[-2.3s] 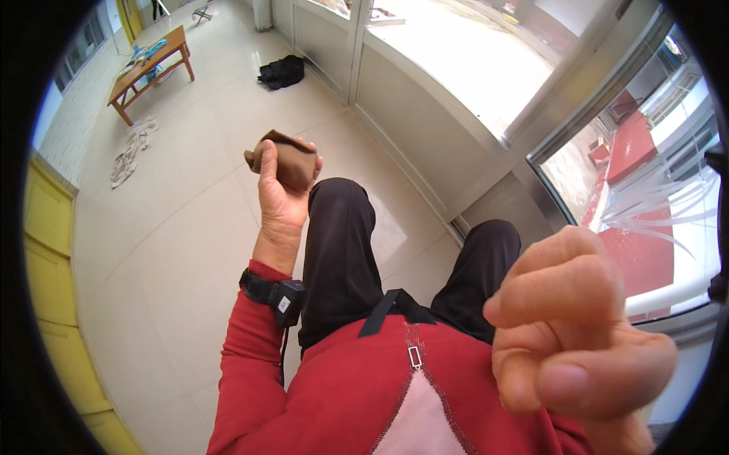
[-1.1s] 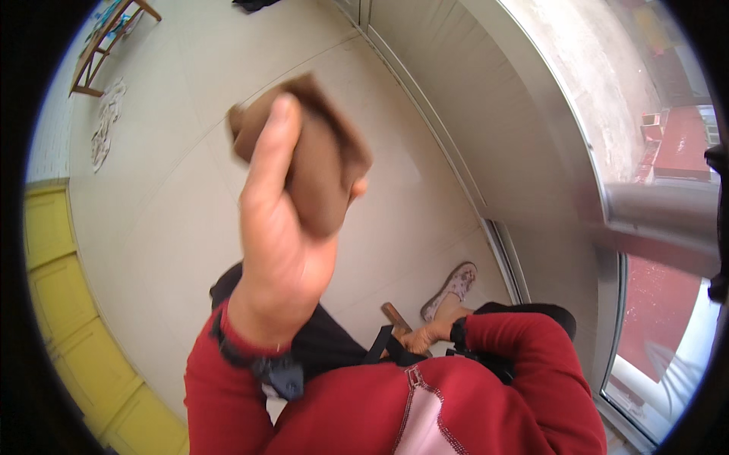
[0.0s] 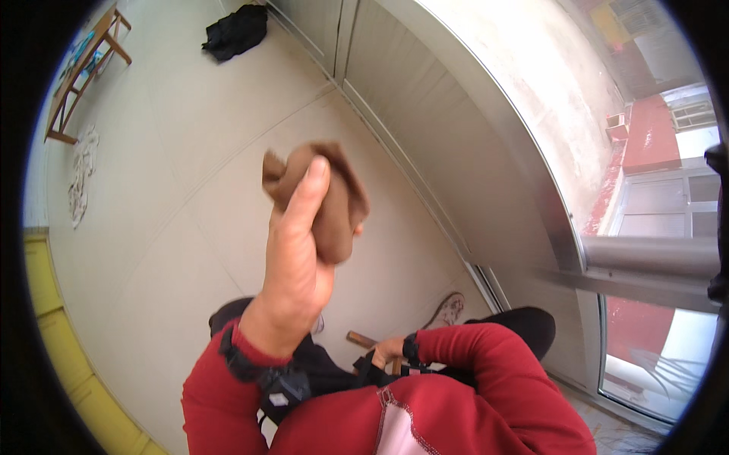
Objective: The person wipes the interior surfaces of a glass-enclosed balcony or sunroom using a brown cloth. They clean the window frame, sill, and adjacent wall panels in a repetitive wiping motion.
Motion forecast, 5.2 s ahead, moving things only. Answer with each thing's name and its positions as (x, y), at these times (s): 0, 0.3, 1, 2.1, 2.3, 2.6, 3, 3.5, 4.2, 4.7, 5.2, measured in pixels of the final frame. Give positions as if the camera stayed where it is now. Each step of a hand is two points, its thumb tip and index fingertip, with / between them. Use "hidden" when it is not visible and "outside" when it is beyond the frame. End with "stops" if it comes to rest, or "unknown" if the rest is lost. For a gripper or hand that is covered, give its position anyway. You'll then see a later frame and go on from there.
brown cloth: (325, 198) (363, 160) (466, 238) (467, 142) (466, 146) (487, 159) (481, 188) (491, 210) (508, 262) (533, 206) (508, 189)
small wooden stool: (370, 344) (358, 335) (373, 341) stops
left hand: (319, 158)/(337, 157) (362, 119)/(367, 131) (472, 218)/(471, 203) (447, 120)/(452, 109) (445, 127)/(441, 119) (478, 142)/(469, 128) (475, 183)/(462, 168) (482, 202)/(472, 189) (518, 269)/(512, 249) (527, 152)/(508, 125) (437, 100)/(436, 91)
right hand: (379, 381)/(378, 379) (354, 380)/(354, 379) (482, 249)/(468, 221) (604, 309)/(615, 298) (597, 308)/(606, 298) (597, 311)/(606, 302) (594, 311)/(599, 306) (592, 309)/(598, 304) (490, 291)/(529, 255) (513, 237)/(507, 216) (507, 222)/(499, 204)

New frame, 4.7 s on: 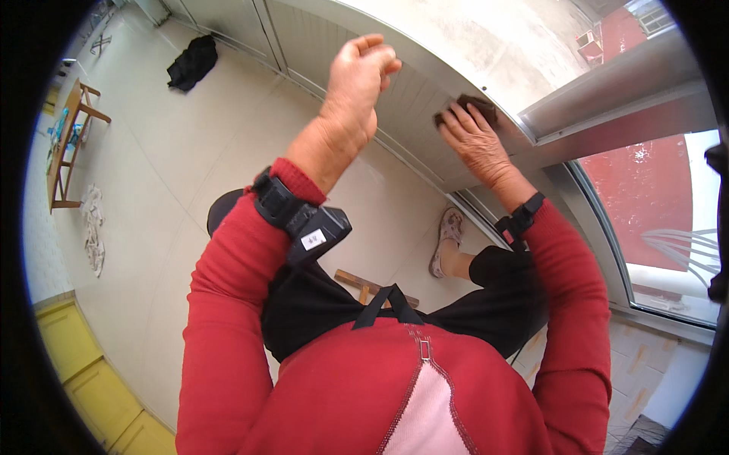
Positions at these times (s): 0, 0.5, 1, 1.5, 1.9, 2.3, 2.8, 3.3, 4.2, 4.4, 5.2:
brown cloth: (469, 111) (444, 107) (488, 153) (418, 103) (395, 92) (450, 164) (446, 176) (411, 93) (474, 128) (483, 143) (438, 164)
left hand: (393, 52)/(382, 43) (320, 50)/(324, 45) (303, 55)/(311, 49) (299, 54)/(307, 47) (299, 53)/(304, 46) (299, 53)/(305, 48) (293, 57)/(301, 50) (306, 53)/(313, 46) (312, 52)/(320, 45) (308, 54)/(316, 47) (302, 58)/(312, 51)
right hand: (462, 147)/(447, 129) (454, 136)/(439, 122) (494, 173)/(482, 160) (432, 124)/(415, 114) (409, 114)/(398, 105) (442, 181)/(440, 174) (436, 189)/(434, 183) (420, 117)/(405, 108) (484, 156)/(478, 145) (490, 162)/(483, 152) (431, 178)/(431, 174)

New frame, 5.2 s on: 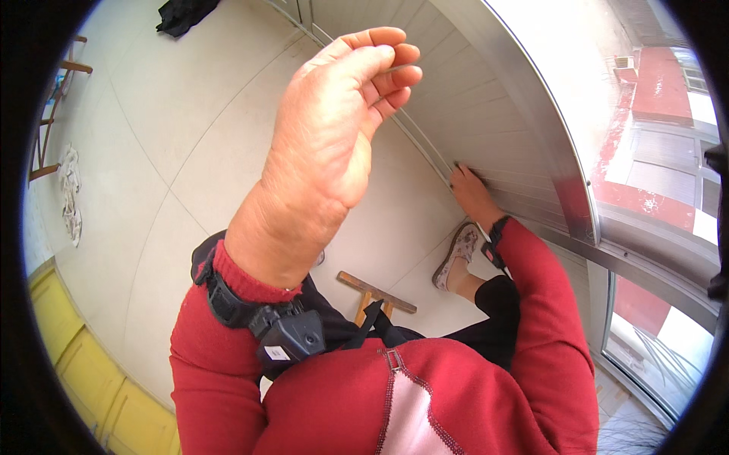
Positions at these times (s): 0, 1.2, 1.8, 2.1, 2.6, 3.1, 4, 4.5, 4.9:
brown cloth: (468, 173) (503, 168) (526, 169) (502, 147) (533, 106) (555, 189) (494, 103) (460, 43) (452, 96)
left hand: (376, 50)/(390, 37) (385, 43)/(397, 30) (390, 40)/(405, 30) (391, 41)/(402, 32) (388, 35)/(405, 26) (376, 36)/(388, 21) (371, 34)/(383, 20) (261, 17)/outside (270, 10)/outside
right hand: (457, 187)/(457, 181) (500, 187)/(490, 169) (530, 200)/(520, 178) (513, 179)/(498, 158) (544, 153)/(534, 130) (556, 209)/(550, 196) (493, 125)/(485, 113) (472, 67)/(461, 53) (451, 116)/(448, 111)

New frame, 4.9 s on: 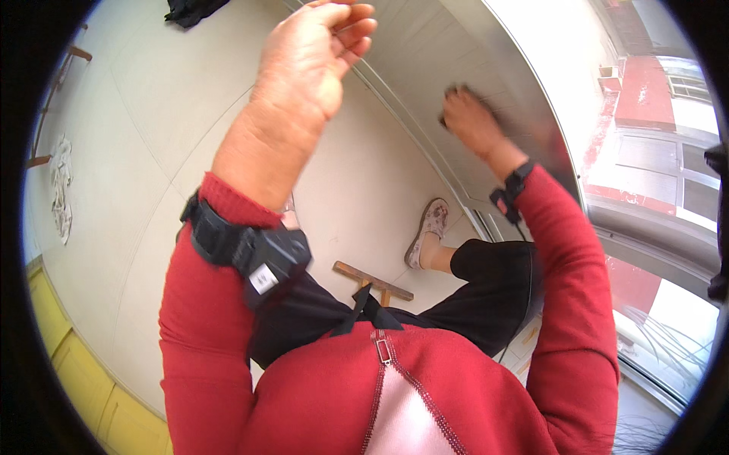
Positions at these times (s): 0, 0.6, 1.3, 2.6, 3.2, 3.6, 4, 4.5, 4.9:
brown cloth: (457, 104) (433, 77) (426, 108) (466, 84) (403, 47) (433, 137) (371, 47) (413, 87) (441, 93)
left hand: (336, 9)/(345, 0) (290, 15)/(302, 6) (349, 14)/(359, 11) outside (326, 0)/outside (299, 5)/outside (304, 5)/outside (331, 9)/(348, 5) (374, 21)/(383, 18)
right hand: (456, 121)/(453, 116) (435, 96)/(431, 92) (416, 122)/(413, 116) (476, 107)/(462, 89) (407, 68)/(401, 58) (418, 143)/(417, 136) (368, 73)/(365, 71) (405, 105)/(402, 100) (446, 101)/(434, 90)

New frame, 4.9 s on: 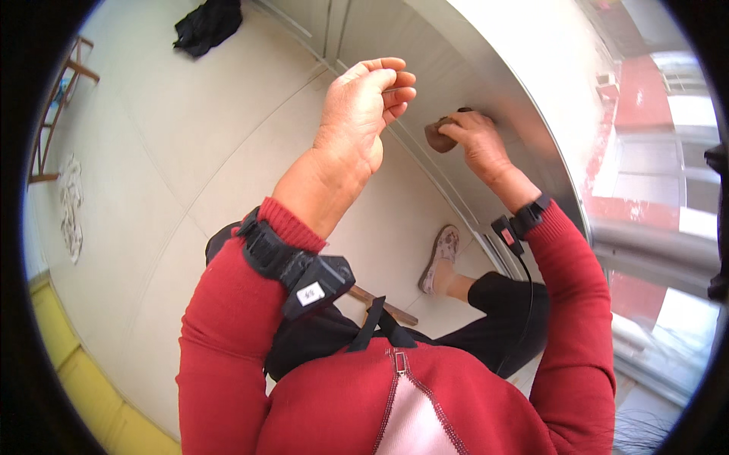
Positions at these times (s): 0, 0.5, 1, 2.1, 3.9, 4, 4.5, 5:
brown cloth: (450, 130) (473, 213) (421, 42) (348, 30) (360, 63) (329, 60) (440, 97) (430, 94)
left hand: (390, 70)/(397, 65) (490, 194)/(481, 171) (432, 43)/(412, 35) (355, 32)/(335, 30) (373, 68)/(353, 66) (334, 59)/(323, 58) (447, 104)/(422, 92) (432, 102)/(412, 91)
right hand: (455, 137)/(443, 127) (504, 274)/(520, 242) (536, 305)/(538, 294) (541, 309)/(538, 296) (540, 311)/(535, 298) (539, 312)/(534, 298) (539, 316)/(536, 301) (539, 318)/(538, 304)

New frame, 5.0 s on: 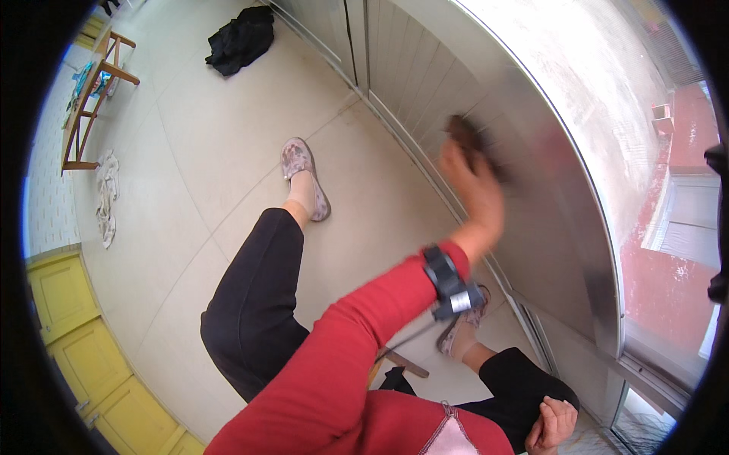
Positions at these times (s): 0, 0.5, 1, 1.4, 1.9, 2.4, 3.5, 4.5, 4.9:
brown cloth: (470, 142) (390, 19) (427, 135) (401, 129) (469, 206) (438, 139) (462, 145) (507, 199) (444, 171)
left hand: (472, 153)/(450, 136) (399, 15)/outside (437, 139)/(412, 130) (407, 131)/(396, 124) (478, 211)/(462, 201) (449, 137)/(429, 127) (468, 149)/(441, 134) (518, 217)/(493, 187) (444, 153)/(427, 147)
right hand: (542, 416)/(545, 402) (548, 417)/(554, 401) (551, 418)/(555, 402) (552, 418)/(556, 402) (551, 422)/(555, 407) (546, 428)/(550, 415) (550, 424)/(553, 409) (549, 429)/(553, 413) (547, 431)/(551, 415)

